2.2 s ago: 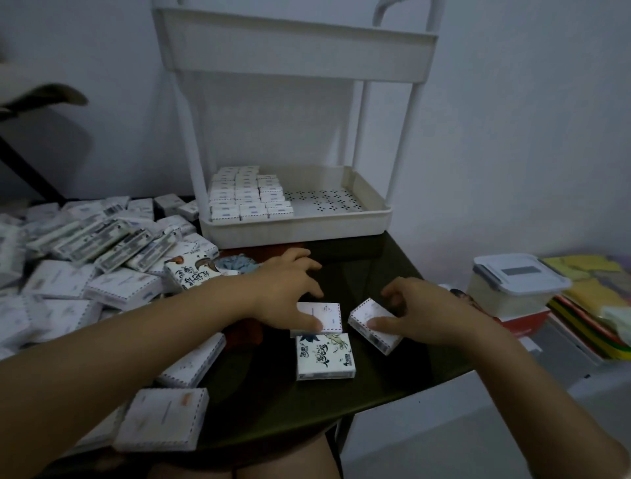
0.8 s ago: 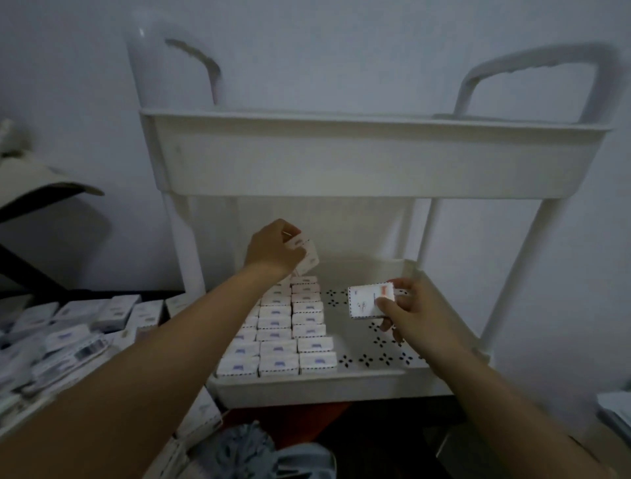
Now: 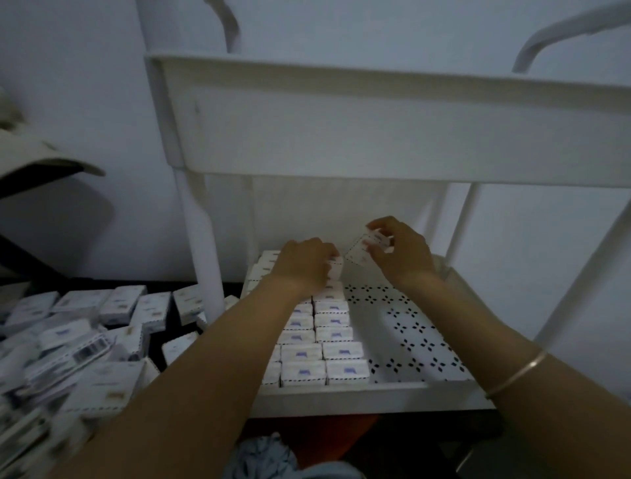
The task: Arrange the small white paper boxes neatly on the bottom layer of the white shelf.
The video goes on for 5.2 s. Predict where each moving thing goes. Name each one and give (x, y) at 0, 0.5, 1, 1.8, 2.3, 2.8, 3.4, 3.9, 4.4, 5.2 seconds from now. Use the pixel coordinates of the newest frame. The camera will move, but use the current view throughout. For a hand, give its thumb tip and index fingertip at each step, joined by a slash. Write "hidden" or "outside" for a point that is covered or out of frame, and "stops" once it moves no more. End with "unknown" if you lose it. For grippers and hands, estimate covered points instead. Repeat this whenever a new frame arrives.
small white paper box: (368, 248) (337, 256) hidden hidden hidden hidden hidden hidden hidden hidden
small white paper box: hidden hidden hidden hidden hidden outside outside outside (334, 306) (335, 227)
small white paper box: hidden hidden hidden hidden hidden hidden hidden outside (421, 344) (342, 266)
left hand: (325, 261)/(337, 247) (315, 265)/(321, 262) (312, 301)/(338, 293) outside outside outside outside outside (355, 314)/(323, 282) (327, 223)/(334, 209)
right hand: (368, 241)/(368, 225) (334, 255)/(323, 246) (346, 259)/(330, 233) outside outside outside unknown

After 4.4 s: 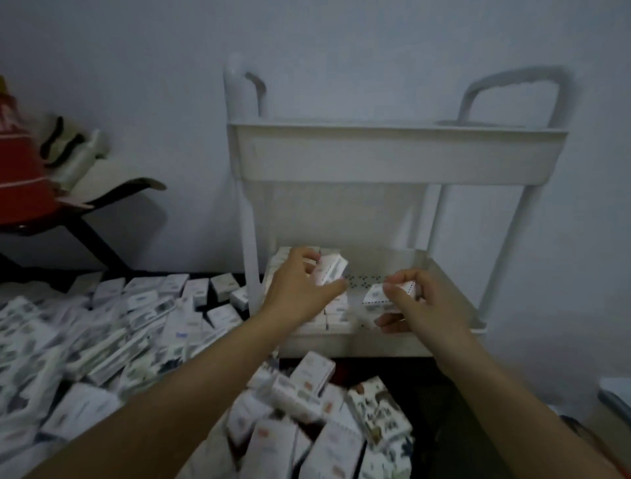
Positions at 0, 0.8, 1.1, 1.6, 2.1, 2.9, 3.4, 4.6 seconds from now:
small white paper box: (329, 269) (335, 228) (336, 236) (335, 247) hidden hidden hidden hidden
small white paper box: (388, 295) (341, 260) (348, 265) (347, 258) (359, 258) (370, 325) hidden (372, 322)
left hand: (345, 278)/(323, 258) (329, 226)/(335, 215) (331, 236)/(336, 226) (334, 247)/(329, 248) (332, 248)/(341, 238) (356, 312)/(365, 286) (316, 337)/(332, 322) (272, 452)/(274, 417)
right hand: (385, 285)/(389, 282) (348, 238)/(339, 261) (351, 243)/(336, 260) (350, 233)/(351, 244) (356, 234)/(362, 244) (383, 311)/(366, 300) (361, 321)/(353, 302) (353, 452)/(355, 421)

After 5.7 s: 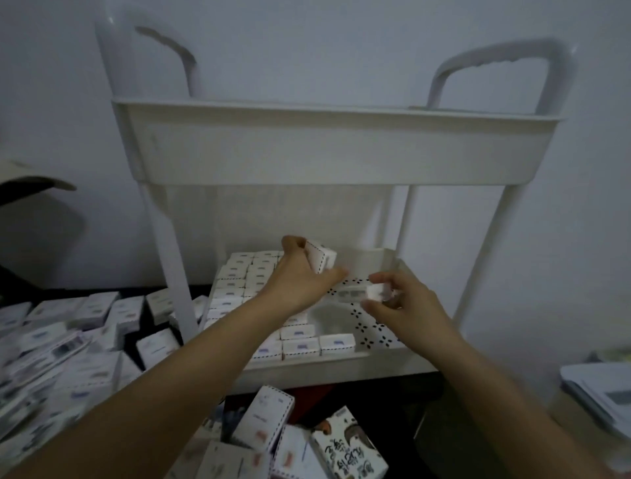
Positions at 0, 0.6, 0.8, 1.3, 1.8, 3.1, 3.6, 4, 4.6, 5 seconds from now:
small white paper box: (319, 257) (329, 286) (332, 301) (333, 312) (324, 314) (324, 314) (324, 314) hidden hidden hidden
small white paper box: (377, 293) (334, 323) (331, 330) stops
small white paper box: (235, 462) (235, 462) (235, 462) (235, 462) (245, 470) (311, 303) (336, 277) (329, 307) (321, 307) hidden
small white paper box: (299, 454) (299, 454) (299, 454) (299, 454) (294, 451) (378, 358) (380, 310) (365, 277) (320, 293) (320, 293)
left hand: (349, 263)/(313, 245) (334, 285)/(334, 253) (338, 309)/(342, 280) (333, 311)/(339, 294) (270, 420)/(279, 403) (342, 326)/(311, 279) (337, 275)/(336, 270) (331, 307)/(335, 298) (298, 291)/(313, 291) (264, 347)/(277, 348)
right hand: (362, 299)/(368, 278) (326, 323)/(336, 310) (338, 320)/(341, 325) (351, 313)/(344, 314) (271, 468)/(285, 420) (351, 373)/(366, 309) (384, 289)/(376, 285) (370, 264)/(379, 256) (330, 290)/(318, 284) (333, 279)/(336, 263)

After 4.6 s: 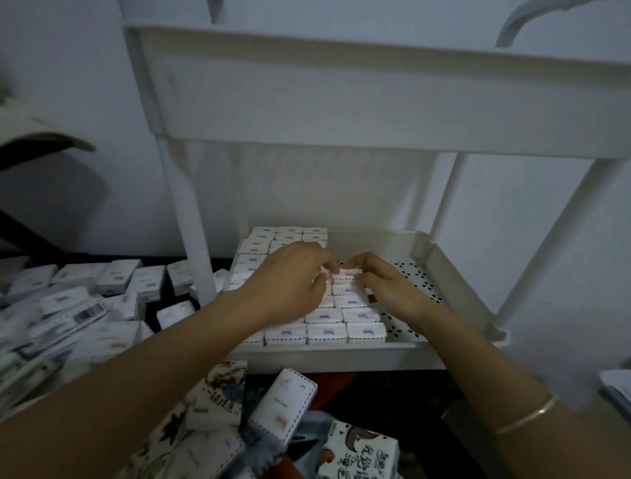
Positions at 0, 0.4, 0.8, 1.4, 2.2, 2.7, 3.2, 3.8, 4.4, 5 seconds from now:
small white paper box: outside outside outside outside (288, 329) (355, 238) (347, 268) hidden hidden hidden
small white paper box: (283, 405) (283, 405) (283, 405) (285, 438) (378, 371) (400, 300) (389, 265) (341, 262) hidden hidden
left hand: (325, 271)/(340, 271) (288, 329)/(303, 331) outside outside/(254, 465) (300, 326)/(310, 291) (354, 237)/(359, 218) (352, 267)/(352, 259) (325, 268)/(344, 258) (228, 408)/(255, 403) outside
right hand: (358, 272)/(345, 264) (363, 261)/(365, 244) (285, 402)/(268, 379) (281, 441)/(259, 386) (372, 374)/(367, 320) (391, 291)/(403, 274) (384, 248)/(403, 238) (345, 255)/(337, 251) (301, 309)/(291, 288) outside

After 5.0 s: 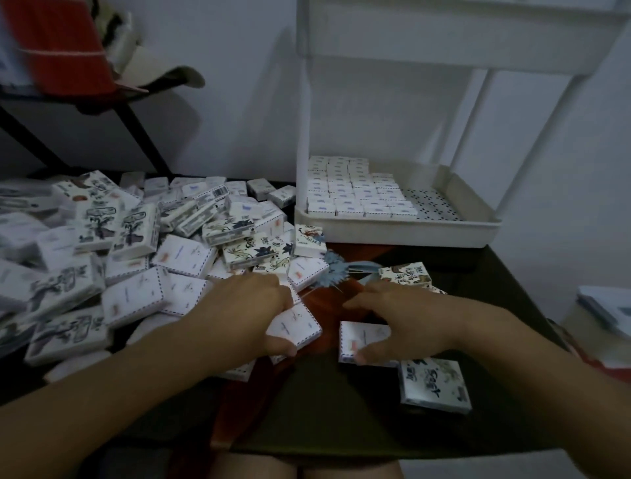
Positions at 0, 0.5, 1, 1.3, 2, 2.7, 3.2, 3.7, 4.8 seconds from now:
small white paper box: (294, 329) (312, 312) (388, 194) (387, 150) (382, 169) hidden hidden hidden hidden
small white paper box: (365, 343) (376, 308) (441, 236) (440, 199) (424, 158) (385, 163) (379, 171) hidden hidden
small white paper box: (270, 302) (270, 302) (270, 302) (270, 302) (270, 302) (270, 302) (270, 302) (270, 302) (289, 306)
small white paper box: (308, 272) (308, 272) (308, 272) (308, 272) (308, 272) (308, 272) (308, 272) (308, 272) (345, 286)
left hand: (304, 349)/(298, 302) (324, 326)/(331, 283) (401, 207)/(396, 185) (394, 153)/(386, 155) (380, 165)/(380, 160) (372, 167)/(384, 164) (362, 172)/(379, 161) (314, 224)/(330, 226) (292, 316)/(300, 269)
right hand: (351, 353)/(335, 298) (358, 330)/(355, 274) (432, 222)/(420, 211) (417, 204)/(436, 179) (421, 152)/(427, 146) (386, 161)/(383, 154) (389, 168)/(376, 165) (344, 210)/(334, 210) (333, 306)/(332, 263)

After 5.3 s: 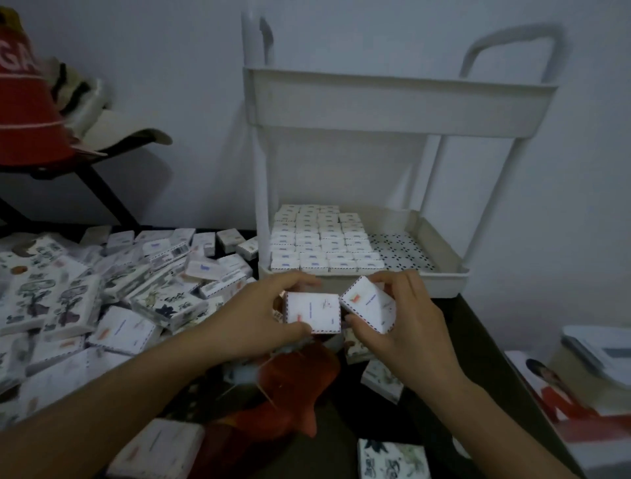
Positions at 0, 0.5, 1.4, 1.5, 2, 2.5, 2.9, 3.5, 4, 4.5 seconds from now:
small white paper box: (314, 312) (353, 213) (351, 217) (351, 219) hidden hidden hidden hidden hidden hidden
small white paper box: (370, 304) (396, 236) (380, 202) (376, 197) (361, 198) (348, 210) (348, 210) hidden hidden hidden
small white paper box: hidden hidden hidden hidden hidden hidden hidden (101, 450) (97, 432) (205, 435)
small white paper box: (156, 449) (156, 449) (156, 449) (156, 449) (156, 449) (156, 449) (156, 449) (156, 449) (159, 449) (268, 399)
left hand: (309, 324)/(324, 279) (341, 203)/(359, 193) (347, 211)/(353, 205) (346, 210)/(353, 203) (345, 214)/(355, 205) (344, 219)/(344, 206) (350, 230)/(335, 214) (230, 330)/(253, 337) outside/(110, 431) (199, 452)/(219, 422)
right hand: (347, 321)/(367, 277) (377, 246)/(394, 218) (373, 194)/(386, 185) (369, 190)/(380, 182) (353, 193)/(359, 187) (350, 204)/(354, 222) (358, 211)/(351, 218) (270, 320)/(261, 323) (138, 459)/(165, 408) (252, 400)/(256, 342)

